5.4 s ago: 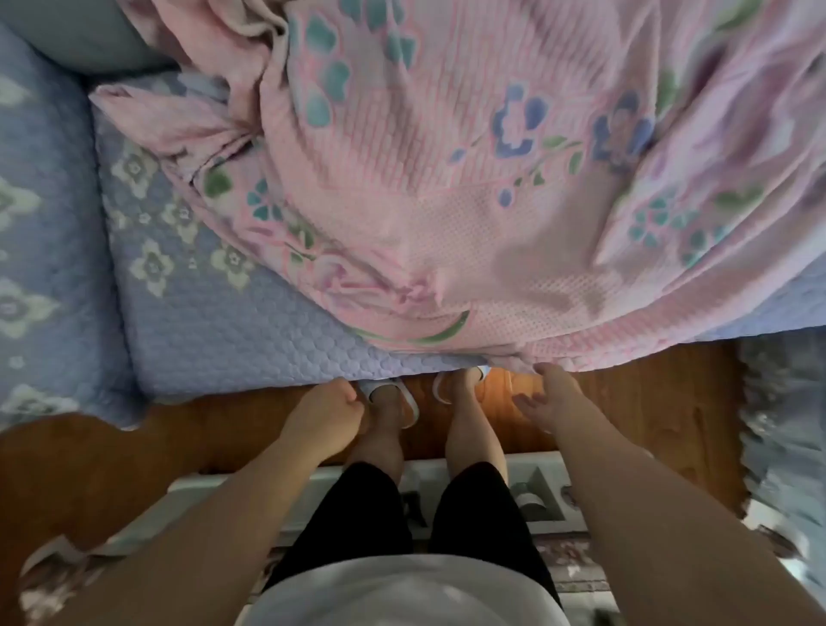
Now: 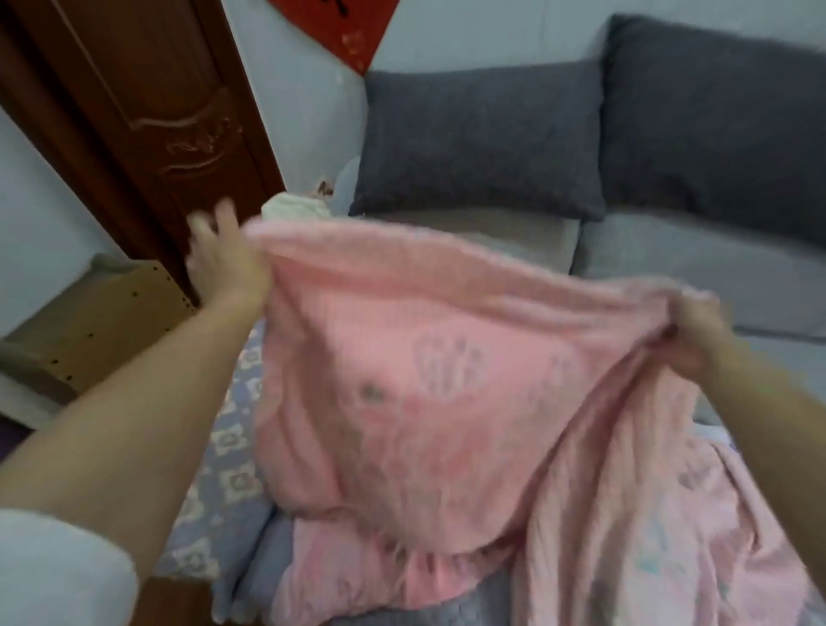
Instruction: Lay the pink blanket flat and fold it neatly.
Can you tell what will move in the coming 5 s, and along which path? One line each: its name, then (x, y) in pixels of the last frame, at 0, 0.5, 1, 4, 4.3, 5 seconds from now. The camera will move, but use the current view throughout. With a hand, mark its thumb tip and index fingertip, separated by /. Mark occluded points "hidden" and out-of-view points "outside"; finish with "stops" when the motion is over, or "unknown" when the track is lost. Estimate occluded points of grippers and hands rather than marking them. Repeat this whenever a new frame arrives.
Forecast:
pink floral blanket: (471, 426) (500, 428) (519, 503) (703, 323) (635, 379) (383, 465)
left hand: (253, 255)/(234, 223) (322, 580)/(308, 570) (277, 587)/(272, 592) (326, 70)/(330, 87) (298, 197)/(316, 191) (148, 436)/(134, 471)
right hand: (645, 305)/(638, 304) (516, 567)/(512, 560) (395, 622)/(395, 614) (498, 566)/(540, 592) (298, 472)/(316, 490) (105, 485)/(119, 498)

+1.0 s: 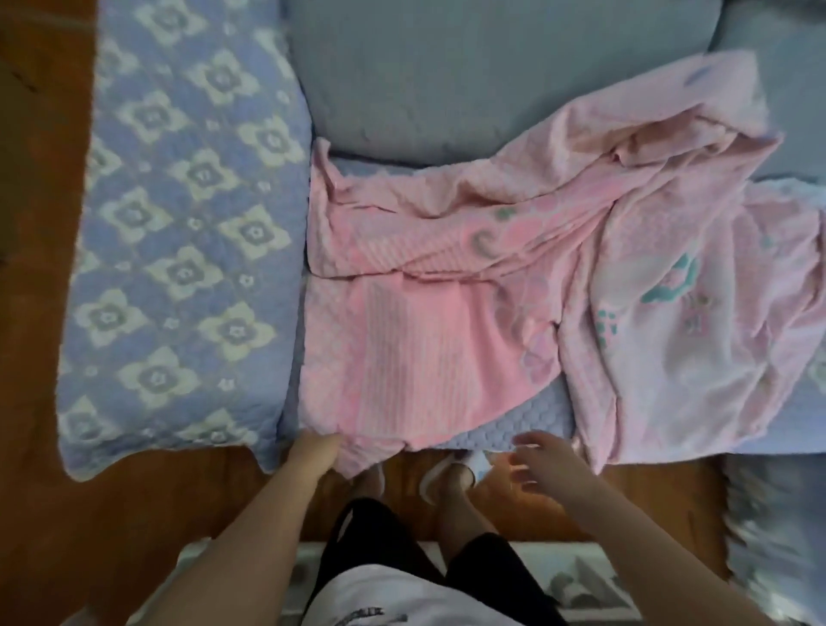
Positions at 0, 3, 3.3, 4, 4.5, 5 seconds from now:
pink floral blanket: (555, 290) outside outside (422, 276) (416, 269) (416, 269)

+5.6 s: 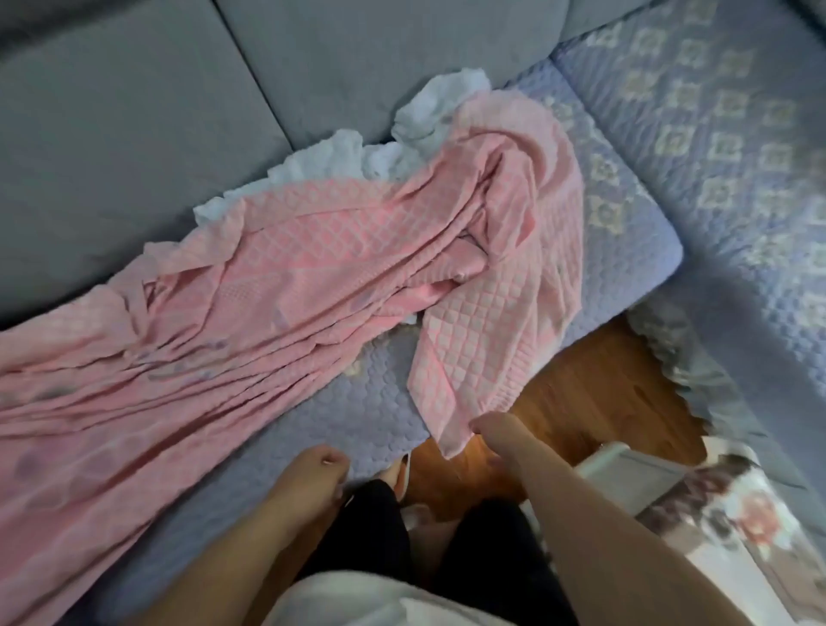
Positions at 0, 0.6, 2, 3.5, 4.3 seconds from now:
pink floral blanket: (303, 297) (403, 257) (402, 136) (636, 190) (596, 242)
left hand: (342, 469)/(348, 479) (555, 418)/(558, 412) unknown
right hand: (477, 430)/(478, 423) outside outside outside outside

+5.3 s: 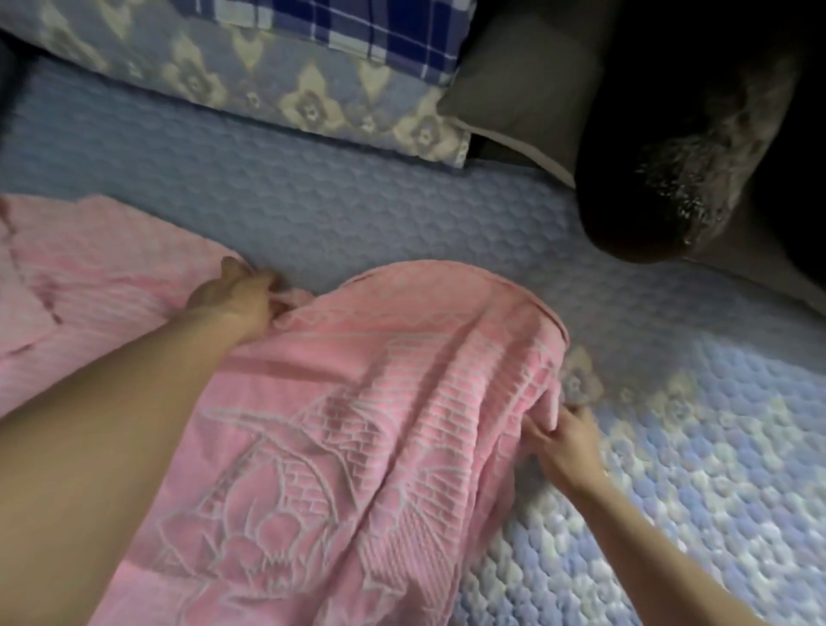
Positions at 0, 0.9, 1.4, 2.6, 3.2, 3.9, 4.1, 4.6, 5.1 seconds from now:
pink floral blanket: (323, 452) (195, 406) (103, 395) (141, 376) (225, 448) (251, 587) outside hidden hidden
left hand: (286, 301)/(274, 281) (21, 331)/outside outside (254, 312)/(233, 270) (335, 505)/(332, 470) outside/(528, 589) outside/(544, 588) outside unknown
right hand: (522, 422)/(531, 437) (224, 303)/(224, 259) (209, 302)/(216, 253) (309, 278)/(325, 230) (610, 576)/(628, 538) (711, 464)/(699, 443) outside unknown

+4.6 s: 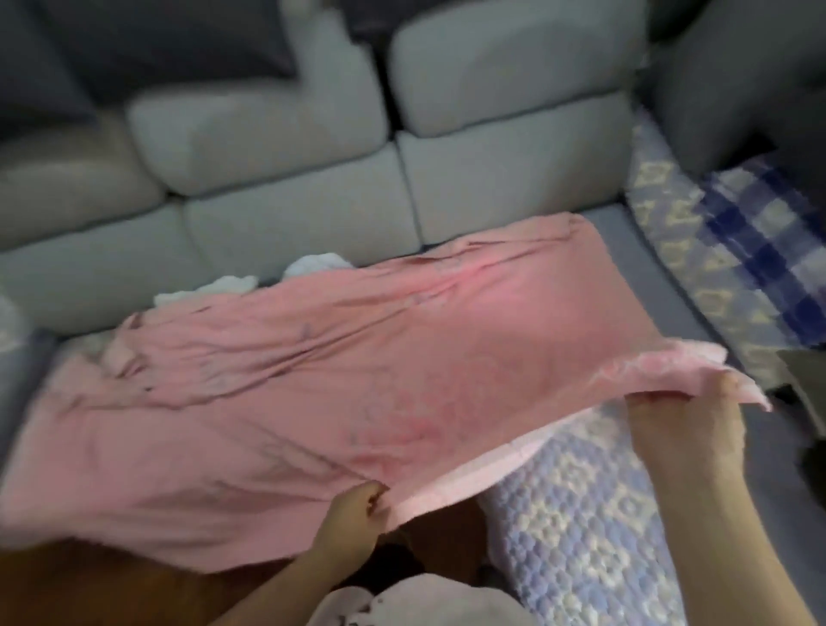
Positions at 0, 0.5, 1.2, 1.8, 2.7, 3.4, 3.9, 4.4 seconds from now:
pink floral blanket: (374, 381) (138, 410) (17, 399) (105, 395) (115, 402) outside outside outside
left hand: (381, 514)/(392, 504) (214, 499)/(222, 513) outside (0, 529)/outside (12, 525)/outside outside outside outside
right hand: (677, 356)/(691, 352) (248, 270)/(247, 272) (24, 338)/(22, 348) (82, 461)/(93, 487) (101, 462)/(86, 489) (55, 387)/(90, 405) (4, 320)/(24, 325) outside

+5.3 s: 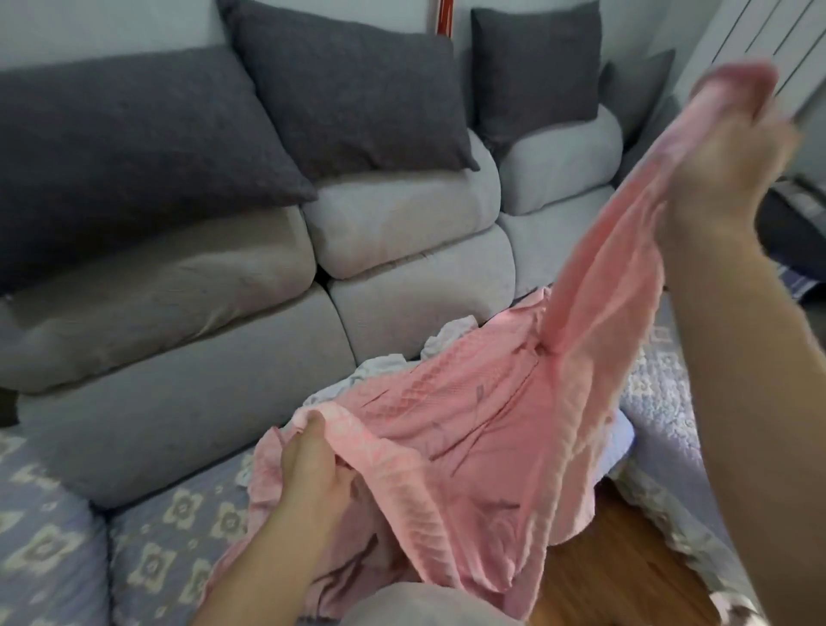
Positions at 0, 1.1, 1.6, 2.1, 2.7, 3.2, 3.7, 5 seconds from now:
pink floral blanket: (484, 432) (423, 441) (423, 439) (431, 438) (451, 460) (466, 451) (480, 426) (450, 385)
left hand: (320, 414)/(333, 414) (380, 450)/(402, 450) (380, 456)/(404, 469) (403, 443)/(396, 471) (389, 360)/(396, 383) (421, 301)/(434, 323) (462, 211)/(478, 238) (476, 96)/(489, 98)
right hand: (733, 76)/(681, 108) (409, 449)/(399, 431) (398, 456)/(391, 434) (398, 461)/(388, 440) (496, 444)/(491, 452) (548, 410)/(550, 408) (586, 347)/(574, 328) (475, 361)/(503, 364)

